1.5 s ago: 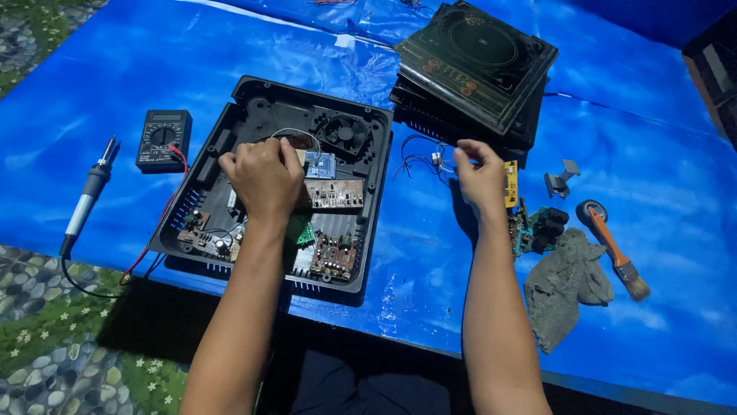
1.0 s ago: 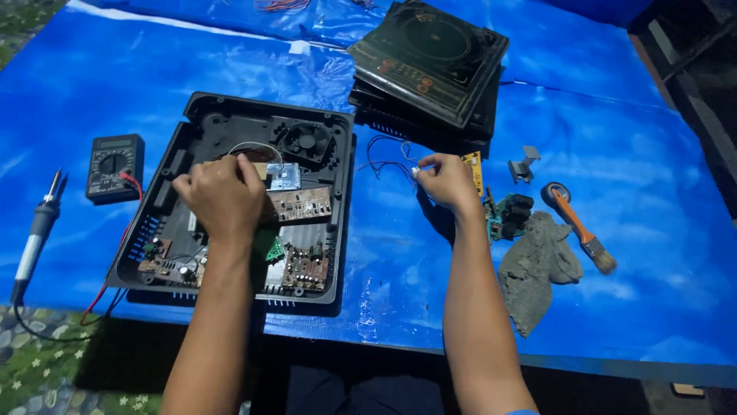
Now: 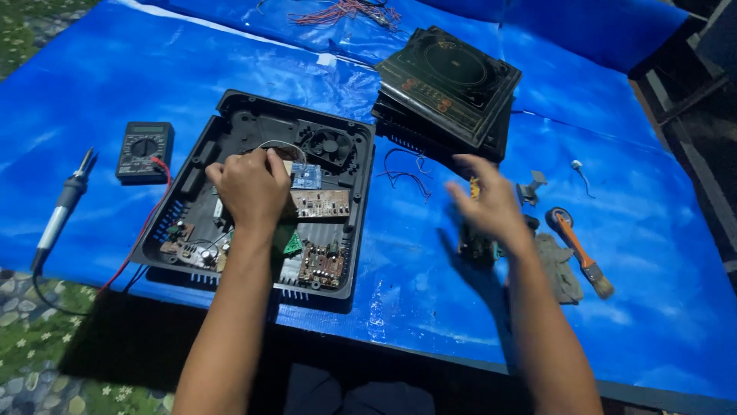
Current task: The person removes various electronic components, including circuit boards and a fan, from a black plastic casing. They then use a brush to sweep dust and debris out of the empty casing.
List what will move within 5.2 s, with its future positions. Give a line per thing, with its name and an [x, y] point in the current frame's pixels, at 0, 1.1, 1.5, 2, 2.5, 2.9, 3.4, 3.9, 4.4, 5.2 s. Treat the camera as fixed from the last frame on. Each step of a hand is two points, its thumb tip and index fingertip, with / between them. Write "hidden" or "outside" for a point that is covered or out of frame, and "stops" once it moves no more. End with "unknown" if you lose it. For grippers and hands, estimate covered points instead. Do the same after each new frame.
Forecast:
tan circuit board with white rectangular frame: hidden [268, 176] [440, 177] [514, 207] [566, 187] [601, 169] [579, 161] stops
long brown circuit board: [311, 204] [311, 204] [311, 204] [311, 204] [311, 204] [311, 204] [311, 204] [267, 210] [398, 173] [489, 213]
left hand: [271, 153]/[269, 162] [206, 199]/[209, 190] [209, 209]/[214, 202] [213, 208]/[219, 201] [212, 212]/[216, 202] [211, 215]/[214, 204] [212, 205]/[218, 201] [219, 209]/[221, 204] [214, 205]/[219, 204] [220, 208]/[222, 204]
right hand: [451, 187]/[457, 157] [300, 175]/[300, 165] [466, 192]/[466, 186] [539, 221]/[543, 218] [596, 207]/[603, 208] [624, 187]/[624, 192] [465, 172]/[470, 143] [320, 214]/[310, 173] [414, 201]/[420, 168] [293, 183]/[285, 119]

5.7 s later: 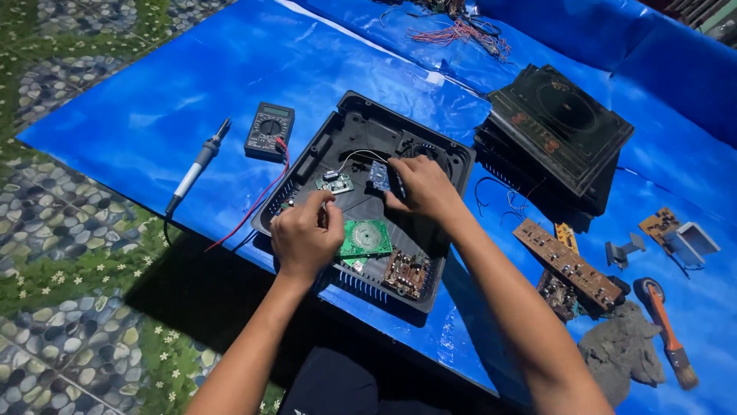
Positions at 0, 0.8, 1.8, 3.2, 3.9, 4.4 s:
blue circuit board with pale back: [381, 178] [393, 191] [439, 206] [539, 205] [564, 201] [578, 201]
small green circuit board with silver components: [334, 182] [334, 182] [374, 237] [518, 299] [519, 302] [512, 275]
thin white wire: [362, 151] [365, 178] [386, 200] hidden hidden [509, 251]
left hand: [327, 203]/[331, 201] [324, 207]/[328, 205] [362, 222]/[361, 178] [530, 302]/[505, 310] [527, 300]/[502, 309] [522, 282]/[506, 274]
right hand: [390, 197]/[389, 160] [388, 208]/[391, 185] [426, 212]/[421, 202] [532, 211]/[533, 192] [573, 190]/[570, 182] [604, 190]/[593, 185]

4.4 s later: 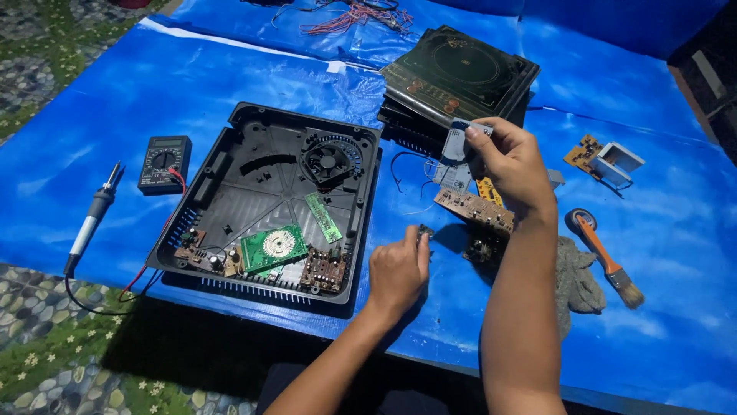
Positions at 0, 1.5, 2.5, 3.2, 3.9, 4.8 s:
blue circuit board with pale back: [459, 146] [473, 143] [499, 135] [448, 200] [437, 196] hidden
small green circuit board with silver components: [425, 234] [455, 240] stops
left hand: [428, 239]/[417, 235] [451, 184]/[418, 144] [430, 189]/[429, 194] [402, 195]/[395, 179] [388, 189]/[389, 190] [403, 239]/[392, 232]
right hand: [472, 129]/[465, 127] [490, 117]/[480, 119] [521, 108]/[508, 108] [482, 198]/[480, 191] [450, 213]/[454, 199] [447, 197]/[447, 177]

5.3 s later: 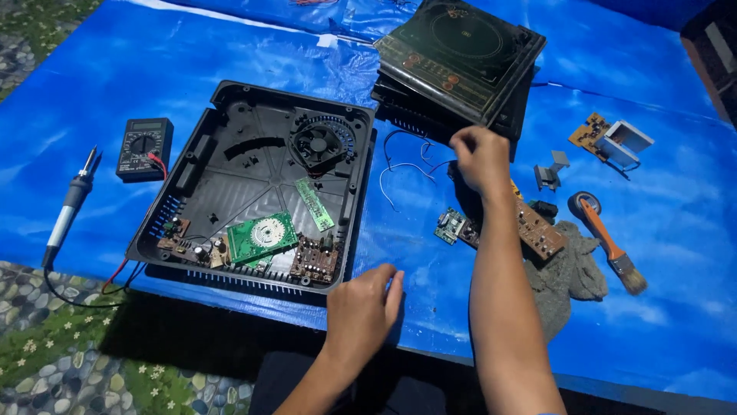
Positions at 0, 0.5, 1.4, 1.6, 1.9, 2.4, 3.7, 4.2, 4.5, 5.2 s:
blue circuit board with pale back: hidden [463, 186] [469, 187] [481, 198] [464, 196] stops
left hand: [396, 275]/[389, 279] [406, 300]/[400, 295] [398, 310]/[393, 311] [398, 310]/[393, 311] [399, 310]/[392, 315] [397, 311]/[392, 313] [227, 252]/[228, 257] stops
right hand: [458, 145]/[456, 139] [461, 111]/[464, 100] [469, 190]/[467, 163] [480, 196]/[483, 176] [456, 196]/[467, 158] [432, 169]/[427, 164] [311, 175]/[320, 170] [315, 152]/[317, 155] [339, 126]/[339, 128] [305, 176]/[318, 158]

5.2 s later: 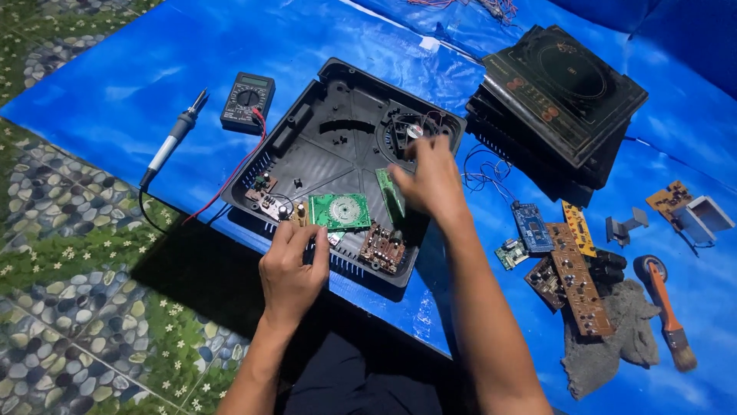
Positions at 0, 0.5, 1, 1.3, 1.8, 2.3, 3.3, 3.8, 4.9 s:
narrow green circuit strip with brown back: [390, 194] [370, 180] [334, 203] [333, 222] [330, 219] [324, 221] [545, 179] [612, 265] [612, 265]
green circuit board with white circular pattern: [340, 211] [340, 211] [340, 211] [330, 222] [327, 219] [323, 218] [529, 172] [614, 260] [614, 260]
left hand: [324, 228]/[321, 232] [243, 206]/[235, 198] [246, 190]/[233, 173] [245, 196]/[234, 172] [243, 196]/[234, 170] [244, 196]/[235, 171] [250, 202]/[233, 177] [252, 206]/[238, 181] [242, 202]/[234, 174]
right hand: [393, 171]/[409, 157] [374, 195]/[379, 187] [341, 216]/[342, 188] [335, 237]/[339, 206] [323, 243]/[332, 221] [325, 238]/[323, 208] [528, 174]/[534, 153] [621, 234]/[650, 226] [309, 234]/[313, 209]

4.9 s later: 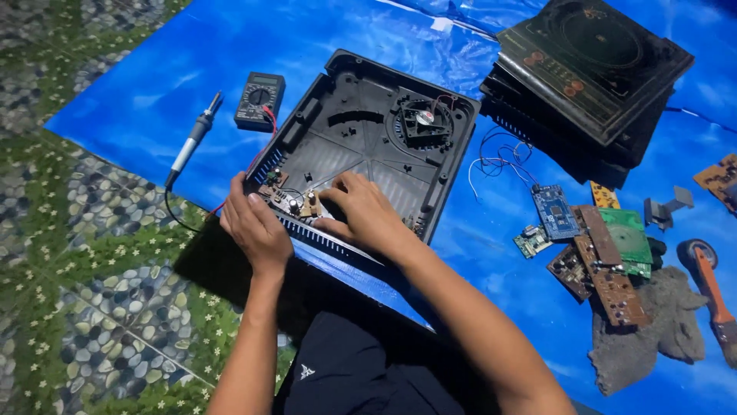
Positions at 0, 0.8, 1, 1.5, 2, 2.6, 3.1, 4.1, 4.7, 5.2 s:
small tan circuit board with capacitors: [310, 205] [408, 169] [451, 167] [537, 199] [512, 200] [461, 169] [442, 192] [427, 186] [418, 187] [422, 192]
left hand: [250, 195]/[243, 170] [275, 193]/[249, 170] [315, 190]/[293, 168] [525, 188]/[532, 220] [506, 163]/[524, 200] [442, 140]/[462, 168] [413, 156]/[445, 197] [402, 178]/[422, 186] [396, 176]/[411, 191] [401, 173]/[418, 196]
right hand: [318, 224]/[321, 200] [428, 157]/[421, 154] [480, 157]/[473, 151] [565, 192]/[556, 175] [543, 187]/[536, 179] [483, 207]/[480, 196] [482, 161]/[469, 161] [456, 173]/[448, 168] [446, 176]/[439, 169] [444, 178]/[436, 176]

